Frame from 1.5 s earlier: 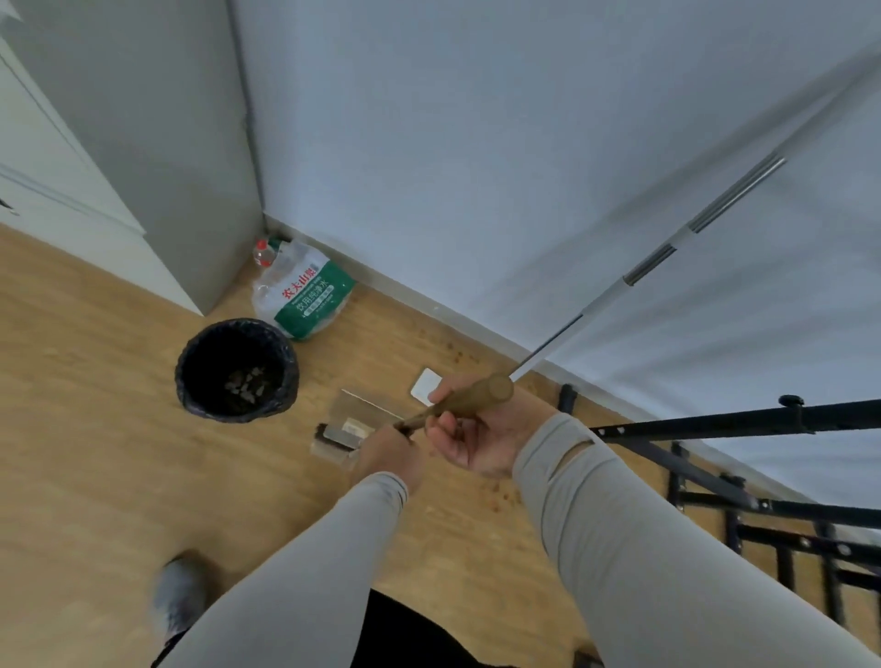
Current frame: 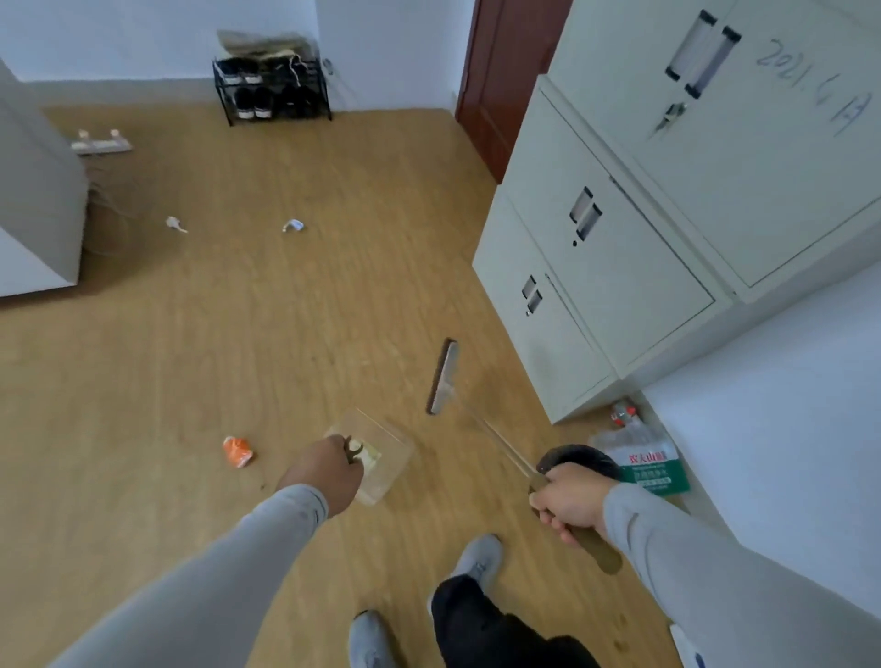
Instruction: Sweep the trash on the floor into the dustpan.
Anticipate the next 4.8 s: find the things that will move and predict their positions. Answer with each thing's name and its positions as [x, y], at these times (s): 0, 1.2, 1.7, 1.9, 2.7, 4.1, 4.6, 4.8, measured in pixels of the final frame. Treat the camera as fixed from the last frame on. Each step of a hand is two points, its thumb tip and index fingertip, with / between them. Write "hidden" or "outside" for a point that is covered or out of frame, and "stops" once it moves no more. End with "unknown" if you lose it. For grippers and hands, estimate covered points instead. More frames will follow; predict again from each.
long-handled broom: [485, 426] [384, 171] [401, 113] [416, 90] [394, 40] [349, 34] [345, 17] [347, 34]
clear long-handled dustpan: [369, 453] [296, 180] [334, 117] [349, 94] [335, 39] [314, 17] [296, 15] [301, 15]
left hand: [350, 457]/[348, 463] [267, 174]/[266, 179] [307, 107]/[304, 114] [324, 84]/[318, 91] [319, 32]/[316, 40] [296, 15]/[293, 19] [281, 14]/[279, 19] [286, 15]/[284, 18]
right hand: [539, 506]/[535, 507] [407, 203]/[403, 206] [421, 138]/[416, 134] [432, 113]/[425, 110] [405, 53]/[402, 51] [355, 43]/[352, 53] [359, 22]/[358, 28] [368, 36]/[370, 46]

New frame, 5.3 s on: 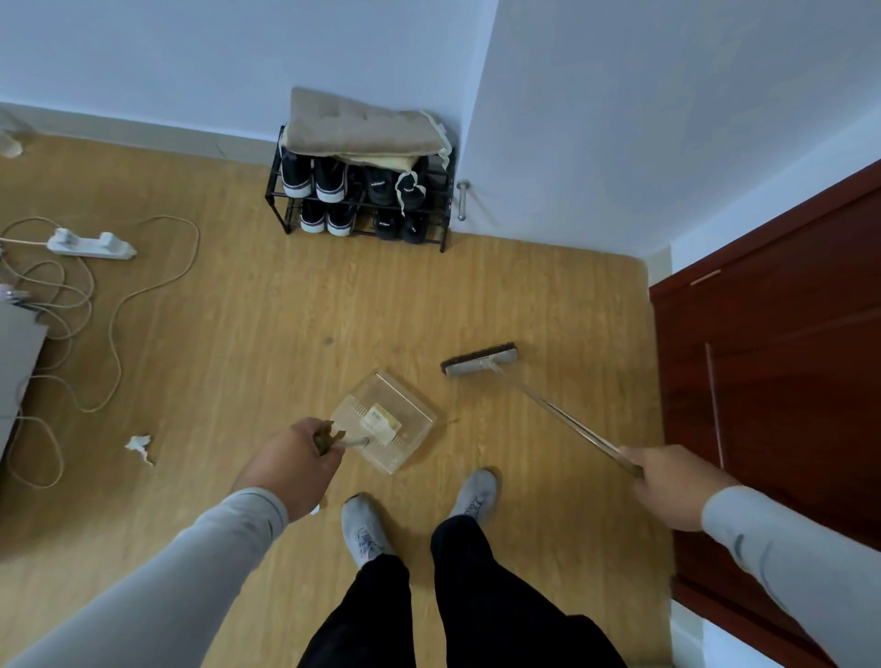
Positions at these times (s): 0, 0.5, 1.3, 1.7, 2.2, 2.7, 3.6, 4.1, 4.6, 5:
long-handled broom: [540, 399] [540, 392] [531, 402] [536, 437] [521, 444] [528, 457] [547, 474] [519, 449] [452, 347] [429, 360]
clear long-handled dustpan: [381, 421] [421, 404] [428, 399] [423, 398] [407, 423] [388, 430] [437, 430] [436, 416] [369, 419] [330, 406]
left hand: [338, 436]/[330, 430] [401, 415]/[394, 412] [414, 401]/[407, 397] [413, 403]/[407, 403] [376, 432]/[370, 428] [369, 439]/[362, 435] [426, 439]/[417, 435] [435, 433]/[425, 430] [337, 436]/[330, 428] [296, 409]/[287, 412]
right hand: [643, 479]/[615, 451] [565, 455]/[559, 447] [568, 470]/[559, 467] [621, 515]/[611, 478] [539, 518]/[537, 509] [602, 539]/[594, 504] [630, 554]/[624, 528] [571, 508]/[556, 510] [499, 403]/[492, 392] [492, 417]/[483, 405]

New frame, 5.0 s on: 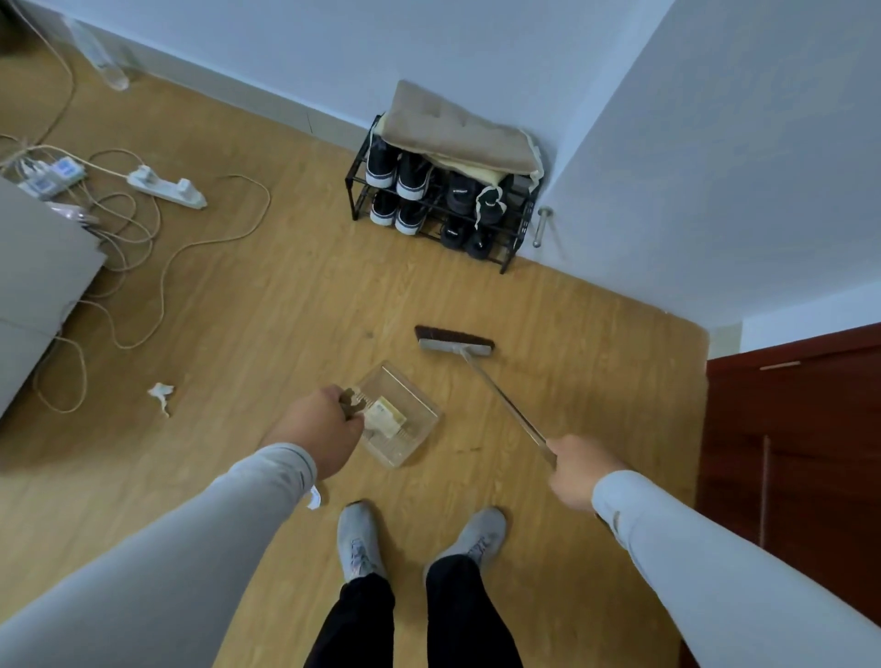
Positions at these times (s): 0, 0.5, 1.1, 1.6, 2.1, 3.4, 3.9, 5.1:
long-handled broom: [498, 390] [534, 388] [514, 408] [494, 436] [476, 434] [463, 382] [391, 306] [410, 318]
clear long-handled dustpan: [390, 415] [390, 406] [388, 397] [391, 400] [391, 405] [308, 419] [297, 364] [287, 353]
left hand: [355, 410]/[344, 410] [364, 401]/[355, 402] [376, 393]/[368, 394] [375, 389]/[368, 390] [373, 395]/[365, 401] [261, 412]/[253, 412] [256, 345]/[245, 352] [257, 343]/[252, 352]
right hand: [560, 472]/[546, 453] [602, 471]/[577, 461] [597, 507]/[580, 460] [591, 507]/[566, 468] [532, 513]/[516, 507] [511, 442]/[516, 410] [429, 353]/[432, 346] [500, 340]/[492, 316]

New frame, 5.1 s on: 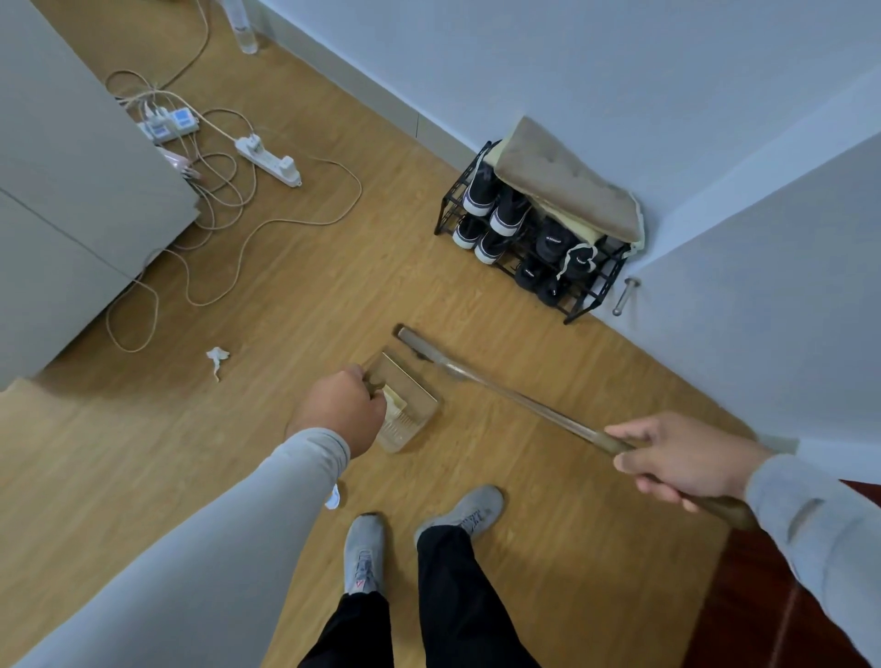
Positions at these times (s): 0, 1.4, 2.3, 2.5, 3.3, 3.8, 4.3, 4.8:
long-handled broom: [523, 401] [485, 454] [502, 458] [537, 442] [500, 530] outside outside outside
clear long-handled dustpan: [395, 402] [382, 435] [373, 435] [374, 438] [377, 472] outside outside outside
left hand: [371, 387]/[362, 391] [353, 429]/[344, 430] [355, 425]/[345, 423] [355, 429]/[344, 428] [351, 439]/[339, 442] outside/[144, 667] outside outside
right hand: [623, 463]/[608, 423] [573, 514]/[553, 468] [611, 520]/[592, 473] [612, 531]/[608, 486] [581, 647]/[576, 584] outside outside outside

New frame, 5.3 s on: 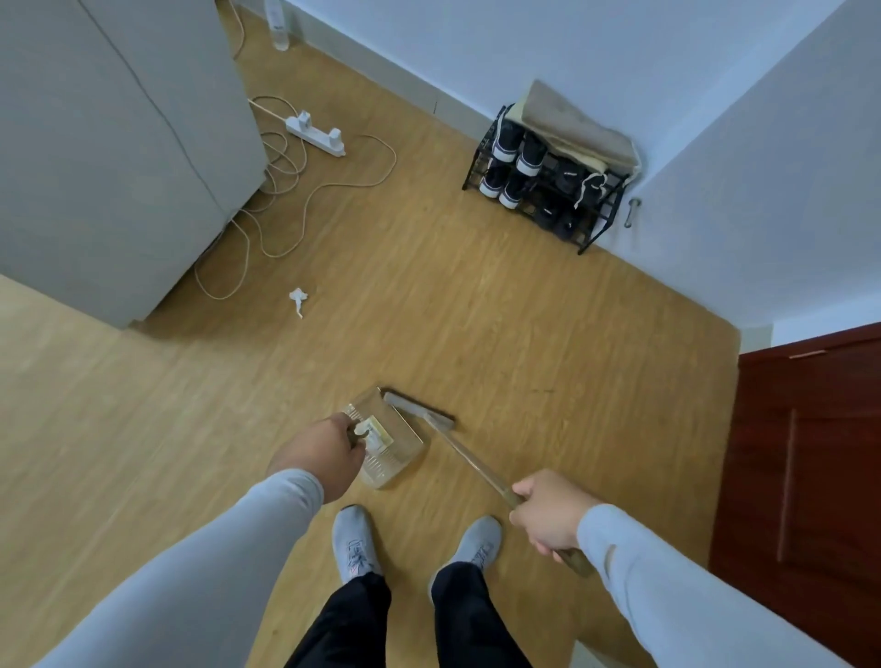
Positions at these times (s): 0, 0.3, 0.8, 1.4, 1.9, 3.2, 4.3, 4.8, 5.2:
long-handled broom: [465, 452] [463, 408] [384, 270] [320, 228] [321, 231] [134, 415] outside outside outside
clear long-handled dustpan: [379, 438] [336, 432] [282, 334] [259, 294] [244, 293] [58, 593] outside outside outside
small twisted white tissue scrap: [297, 298] [297, 298] [297, 298] [258, 224] [259, 317] [100, 614] outside outside outside
left hand: [358, 434]/[351, 432] [294, 426]/[294, 419] [240, 344]/[232, 348] [210, 306]/[201, 314] [194, 300]/[185, 309] outside outside outside outside
right hand: [525, 517]/[511, 481] [520, 458]/[516, 428] [438, 305]/[431, 313] [375, 248]/[374, 259] [374, 239]/[370, 238] [209, 385]/[227, 381] outside outside outside

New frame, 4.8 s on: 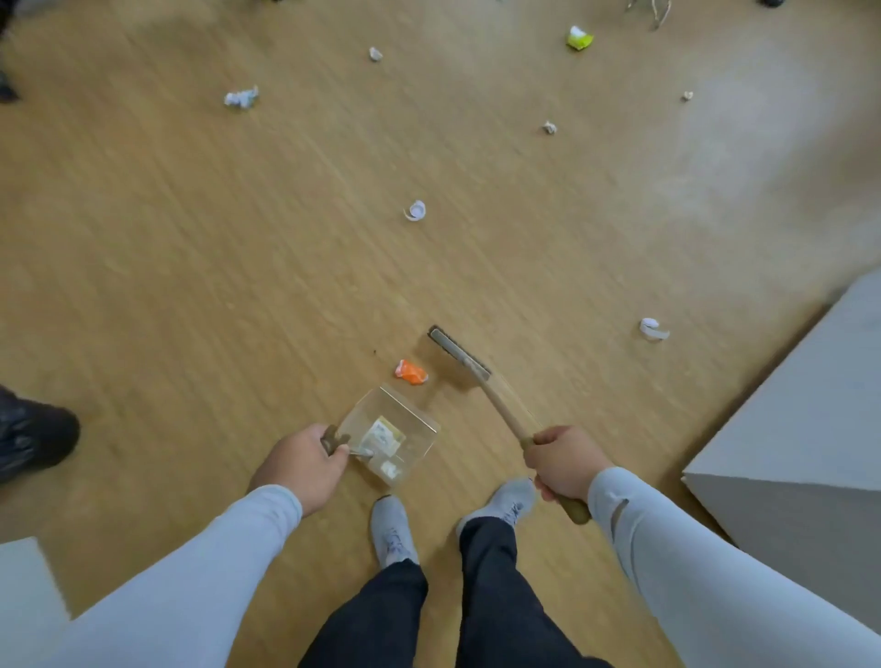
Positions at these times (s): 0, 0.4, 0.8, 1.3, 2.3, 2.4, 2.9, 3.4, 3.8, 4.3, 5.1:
long-handled broom: [500, 406] [451, 383] [467, 402] [581, 390] [838, 300] [843, 291] [853, 260] [826, 271] [834, 266] [867, 244] [662, 161]
clear long-handled dustpan: [385, 437] [364, 416] [359, 416] [449, 378] [689, 263] [697, 257] [716, 250] [721, 247] [722, 248] [748, 231] [556, 159]
small twisted white tissue scrap: [390, 470] [367, 442] [361, 446] [452, 410] hidden hidden hidden hidden hidden hidden hidden
orange wrapper: [410, 372] [393, 359] [376, 432] [463, 399] [695, 283] [704, 275] [723, 265] [732, 263] [730, 266] [756, 249] [573, 178]
curled white paper scrap: [652, 329] [652, 329] [652, 329] [652, 329] [652, 329] [652, 329] [652, 329] [775, 235] [759, 234] [736, 231] [548, 169]
left hand: [341, 441]/[340, 444] [333, 421]/[325, 415] [332, 416]/[326, 413] [408, 380]/[403, 385] [664, 247]/[653, 248] [672, 242]/[658, 243] [707, 248]/[692, 252] [731, 251]/[713, 252] [729, 249]/[713, 251] [725, 213]/[709, 220] [523, 154]/[519, 162]
right hand: [538, 457]/[531, 465] [498, 445]/[493, 450] [538, 430]/[533, 440] [637, 450]/[627, 444] outside/[862, 364] [880, 347]/[861, 348] outside/[878, 304] outside/[869, 314] outside outside [712, 189]/[723, 199]

